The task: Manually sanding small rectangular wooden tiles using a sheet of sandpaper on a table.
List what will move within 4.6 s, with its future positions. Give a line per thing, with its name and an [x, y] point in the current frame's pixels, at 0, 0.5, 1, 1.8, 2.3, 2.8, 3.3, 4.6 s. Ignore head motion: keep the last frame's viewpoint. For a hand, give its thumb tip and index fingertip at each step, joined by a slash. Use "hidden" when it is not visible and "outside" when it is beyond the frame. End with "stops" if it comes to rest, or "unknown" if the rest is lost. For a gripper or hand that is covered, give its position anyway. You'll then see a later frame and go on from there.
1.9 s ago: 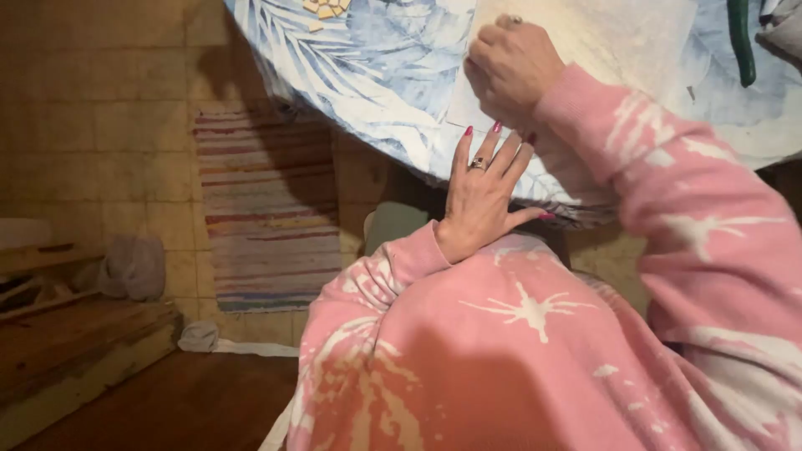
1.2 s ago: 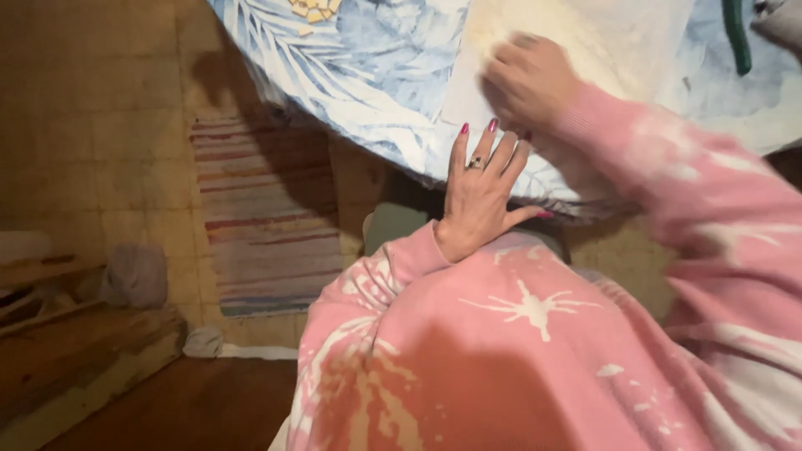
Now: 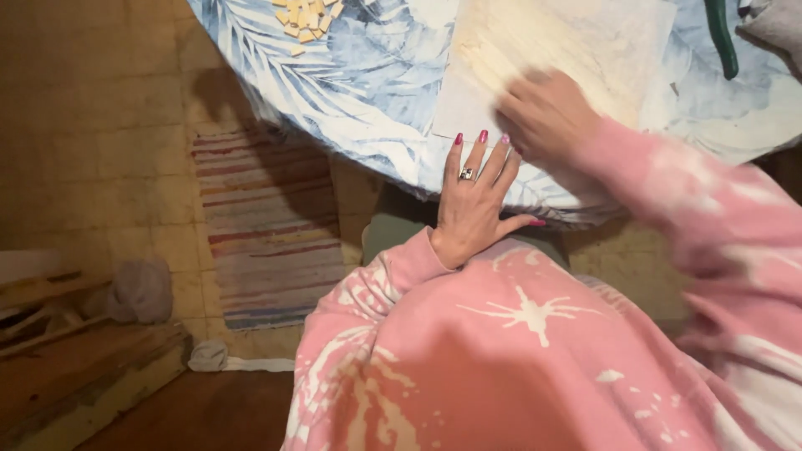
left hand: [535, 222]/[514, 152] [525, 195]/[506, 134] [526, 174]/[532, 130] [524, 167]/[530, 138] [532, 200]/[512, 137] [526, 199]/[511, 135] [513, 162]/[534, 125] [515, 153]/[518, 132]
right hand: [499, 116]/[511, 114] [543, 144]/[541, 160] [536, 140]/[532, 150] [534, 147]/[535, 153] [555, 141]/[565, 144] [551, 148]/[550, 134] [546, 139]/[542, 143] [530, 134]/[529, 149]

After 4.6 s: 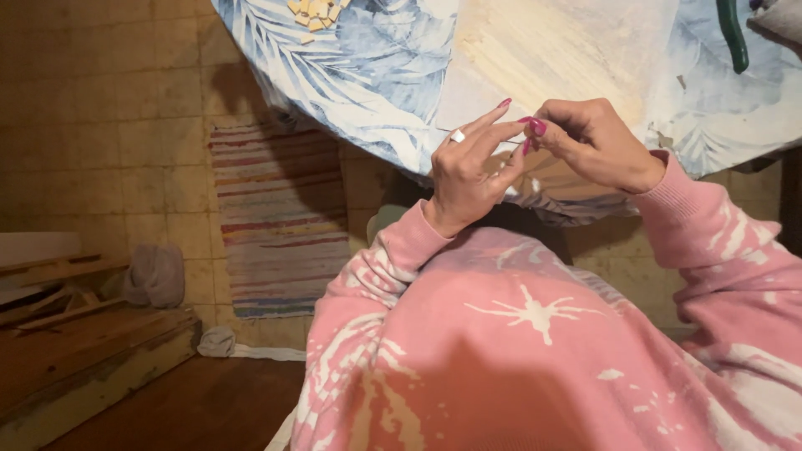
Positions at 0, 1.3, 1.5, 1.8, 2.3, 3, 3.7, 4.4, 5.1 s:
small rectangular wooden tile: [530, 130] hidden hidden hidden hidden hidden hidden hidden [502, 137]
left hand: [518, 146]/[521, 125] [533, 206]/[520, 138] [534, 207]/[521, 139] [532, 212]/[520, 145] [538, 217]/[522, 142] [534, 216]/[520, 145] [528, 218]/[515, 145] [533, 219]/[520, 145] [493, 158]/[500, 120]
right hand: [534, 128]/[533, 144] [575, 140]/[559, 131] [550, 128]/[557, 129] [521, 122]/[511, 106] [489, 97]/[483, 80] [506, 113]/[498, 99] [539, 131]/[544, 128] [565, 155]/[568, 154] [509, 131]/[510, 143]

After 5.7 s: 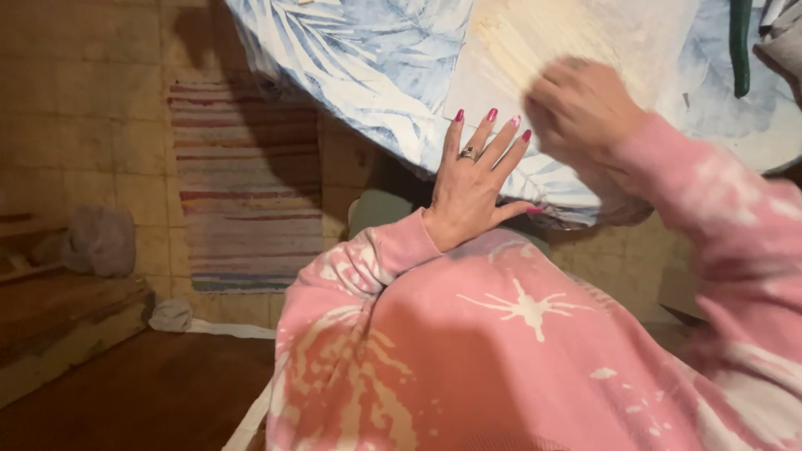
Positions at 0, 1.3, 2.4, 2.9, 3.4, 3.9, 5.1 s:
small rectangular wooden tile: hidden [538, 132] hidden [557, 129] [561, 129] [559, 129] [565, 134]
left hand: [527, 209]/[523, 137] [527, 154]/[541, 116] [534, 205]/[529, 139] [543, 150]/[558, 107] [546, 145]/[562, 109] [550, 141]/[563, 113] [554, 151]/[567, 117]
right hand: [532, 105]/[544, 105] [548, 127]/[540, 142] [584, 152]/[590, 147] [565, 126]/[559, 140] [574, 150]/[559, 143] [568, 132]/[557, 134] [573, 144]/[559, 144]

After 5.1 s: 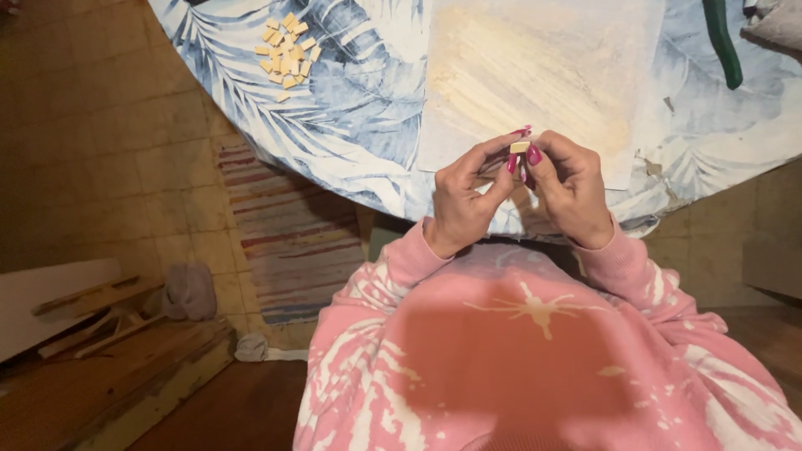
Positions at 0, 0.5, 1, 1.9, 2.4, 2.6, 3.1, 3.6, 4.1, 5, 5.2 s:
left hand: [510, 165]/[515, 132] [517, 173]/[521, 141] [517, 167]/[515, 141] [513, 174]/[514, 144] [511, 175]/[510, 146] [511, 182]/[503, 145] [524, 216]/[512, 156] [525, 226]/[508, 157] [521, 227]/[509, 155] [497, 181]/[499, 135] [497, 178]/[506, 141]
right hand: [530, 154]/[519, 155] [530, 150]/[522, 159] [525, 155]/[520, 166] [536, 145]/[544, 156] [530, 151]/[536, 166] [529, 151]/[533, 159] [453, 89]/[472, 82] [515, 133]/[520, 134] [552, 152]/[558, 155] [520, 151]/[521, 164] [516, 151]/[511, 162]

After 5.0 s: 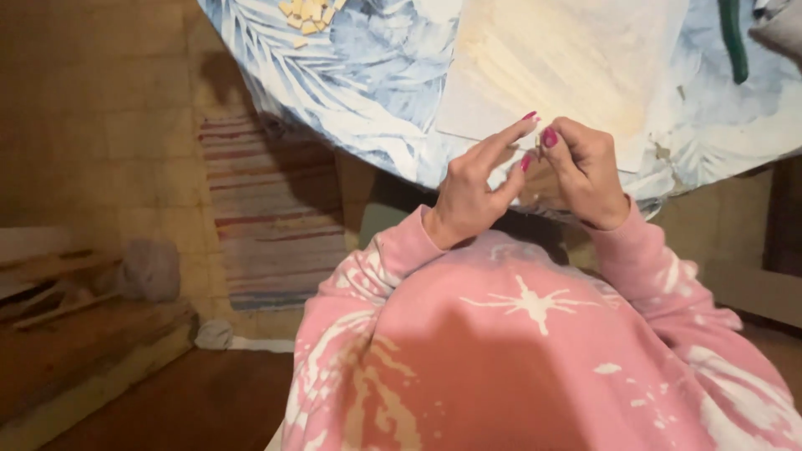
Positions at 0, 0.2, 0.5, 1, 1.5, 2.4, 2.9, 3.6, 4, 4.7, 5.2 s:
small rectangular wooden tile: [539, 143] [533, 141] [534, 142] [541, 142] hidden hidden [534, 131] [525, 126] [519, 123] [514, 124] [520, 115]
left hand: [520, 165]/[528, 118] [521, 161]/[535, 124] [529, 152]/[539, 126] [514, 124]/[527, 119] [534, 209]/[527, 146] [532, 219]/[522, 145] [533, 151]/[519, 117] [508, 132]/[501, 146] [504, 131]/[500, 104] [513, 131]/[507, 113] [515, 129]/[517, 95]
right hand: [543, 138]/[541, 152] [542, 135]/[533, 149] [542, 137]/[533, 148] [549, 132]/[537, 134] [529, 125]/[534, 121] [500, 106]/[507, 100] [537, 131]/[536, 148] [520, 136]/[509, 150] [532, 112]/[523, 138] [529, 120]/[507, 122] [533, 116]/[512, 113]

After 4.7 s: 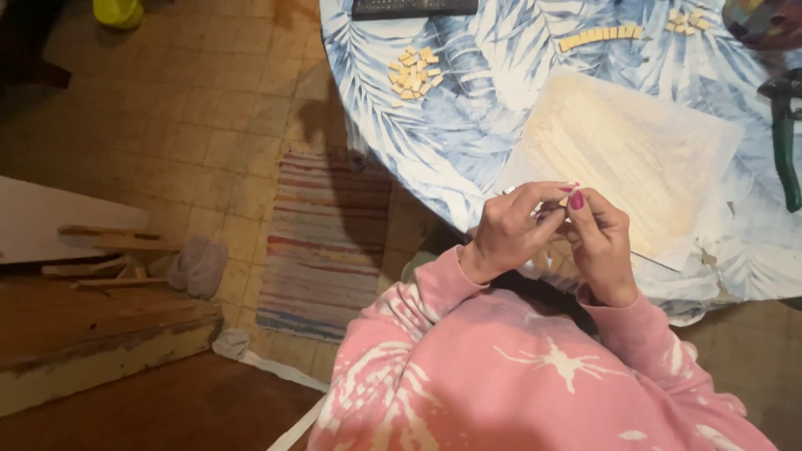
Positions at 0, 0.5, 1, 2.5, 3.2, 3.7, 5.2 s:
small rectangular wooden tile: [565, 200] [571, 194] [567, 197] [556, 207] hidden hidden [582, 214]
left hand: [564, 205]/[562, 188] [566, 204]/[572, 177] [561, 206]/[567, 184] [551, 215]/[560, 193] [563, 278]/[567, 215] [562, 285]/[564, 216] [568, 230]/[587, 198]
right hand: [578, 201]/[558, 200] [583, 198]/[564, 192] [578, 200]/[562, 197] [567, 206]/[550, 205] [597, 221]/[608, 226] [578, 206]/[588, 210] [588, 215]/[584, 220]

